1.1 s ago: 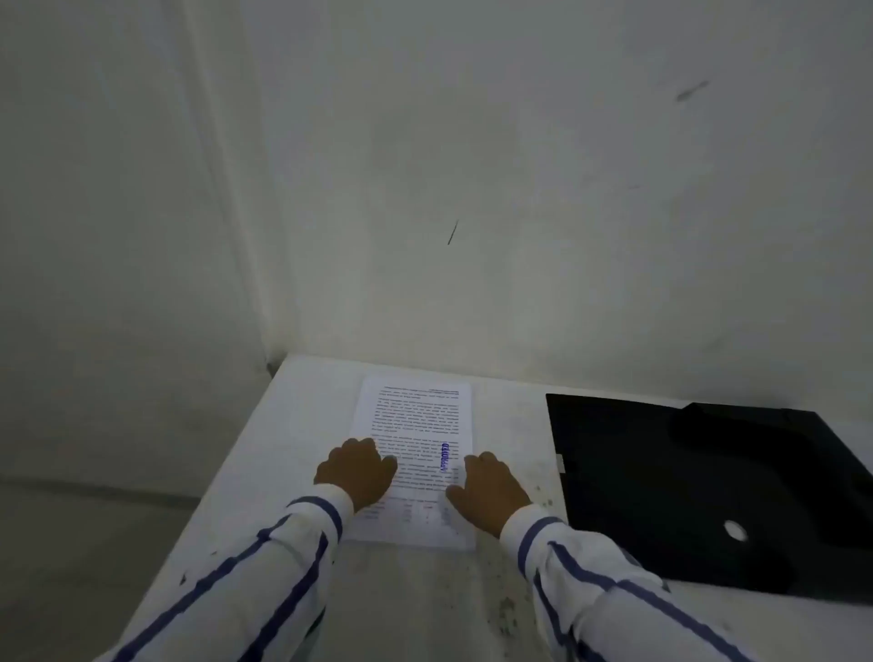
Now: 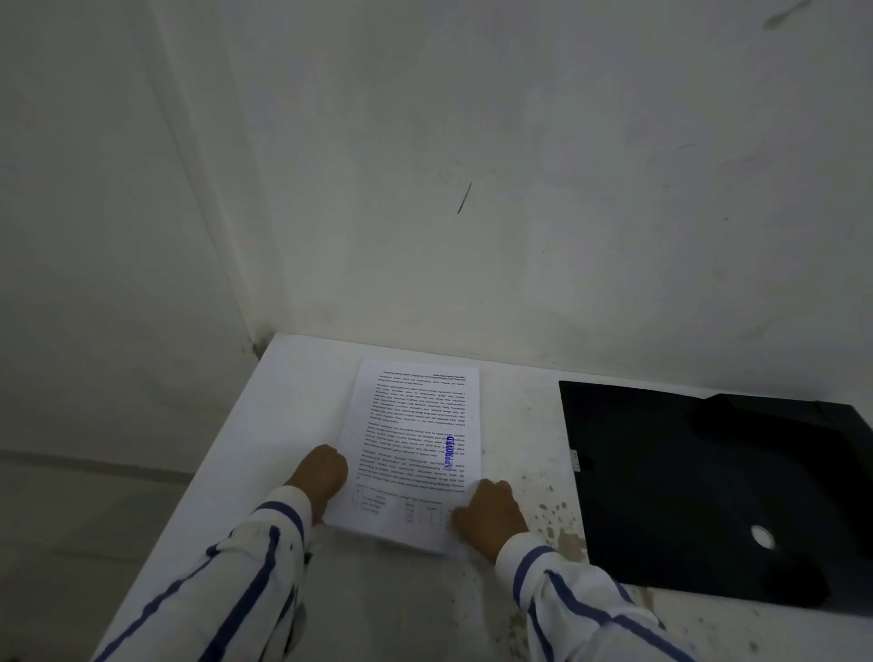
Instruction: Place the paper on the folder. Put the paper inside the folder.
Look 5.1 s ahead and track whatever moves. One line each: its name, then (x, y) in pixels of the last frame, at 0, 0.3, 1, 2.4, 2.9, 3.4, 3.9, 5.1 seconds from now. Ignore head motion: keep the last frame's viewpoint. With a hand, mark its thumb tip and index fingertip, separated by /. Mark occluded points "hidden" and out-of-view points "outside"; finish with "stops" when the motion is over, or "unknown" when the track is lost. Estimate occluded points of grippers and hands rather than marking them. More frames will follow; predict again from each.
printed white paper with blue stamp: (412, 450) (413, 442) (545, 455) (715, 493) (734, 494) (808, 503) (852, 502) outside
left hand: (339, 464)/(347, 472) (338, 466)/(339, 466) (475, 469)/(478, 461) (606, 512)/(613, 487) (642, 519)/(640, 489) (711, 527)/(704, 497) (753, 533)/(742, 502) (789, 525)/(766, 499)
right hand: (455, 503)/(470, 494) (466, 495)/(465, 492) (610, 510)/(605, 498) (805, 539)/(796, 522) (839, 561)/(824, 543) (863, 564)/(862, 544) outside outside

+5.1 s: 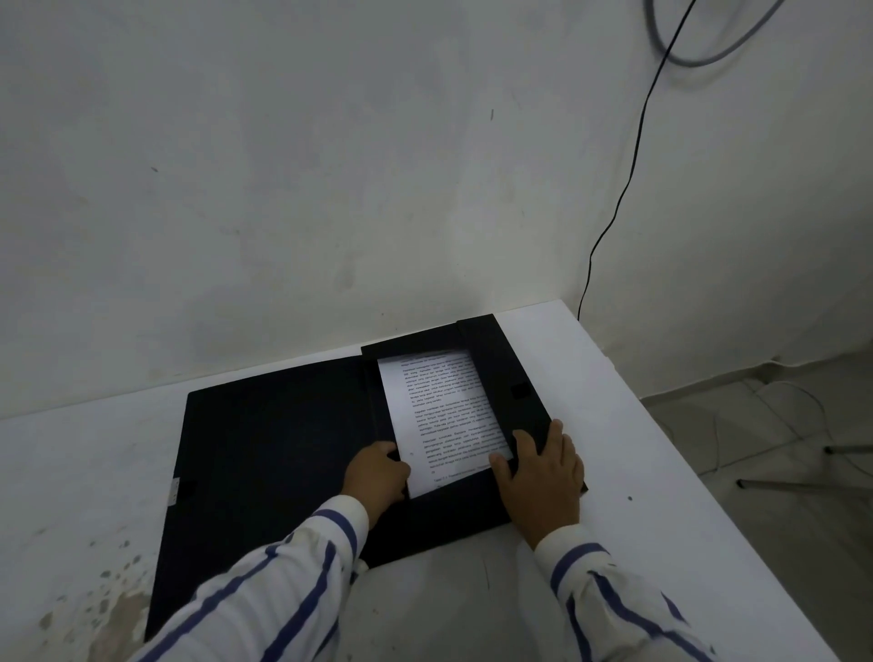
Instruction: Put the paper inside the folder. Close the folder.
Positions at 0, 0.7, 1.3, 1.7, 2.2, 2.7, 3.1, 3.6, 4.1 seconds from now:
printed white paper with blue stamp: (447, 420) (433, 434) (433, 434) (433, 434) (433, 434) (433, 434) hidden hidden hidden
black box folder: (366, 444) (366, 444) (366, 444) (333, 472) (316, 475) (397, 458) (466, 416) (469, 424) (464, 423)
left hand: (402, 470)/(400, 446) (382, 474)/(373, 448) (199, 556)/(185, 557) (172, 548)/(175, 565) (137, 475)/(167, 467) (351, 433)/(353, 384) (431, 446)/(399, 416) (443, 458)/(404, 425) (442, 459)/(403, 428)
right hand: (495, 453)/(518, 432) (477, 456)/(498, 434) (305, 568)/(321, 512) (304, 566)/(323, 510) (215, 534)/(253, 494) (363, 388)/(356, 347) (539, 395)/(536, 374) (550, 434)/(543, 415) (534, 436)/(537, 402)

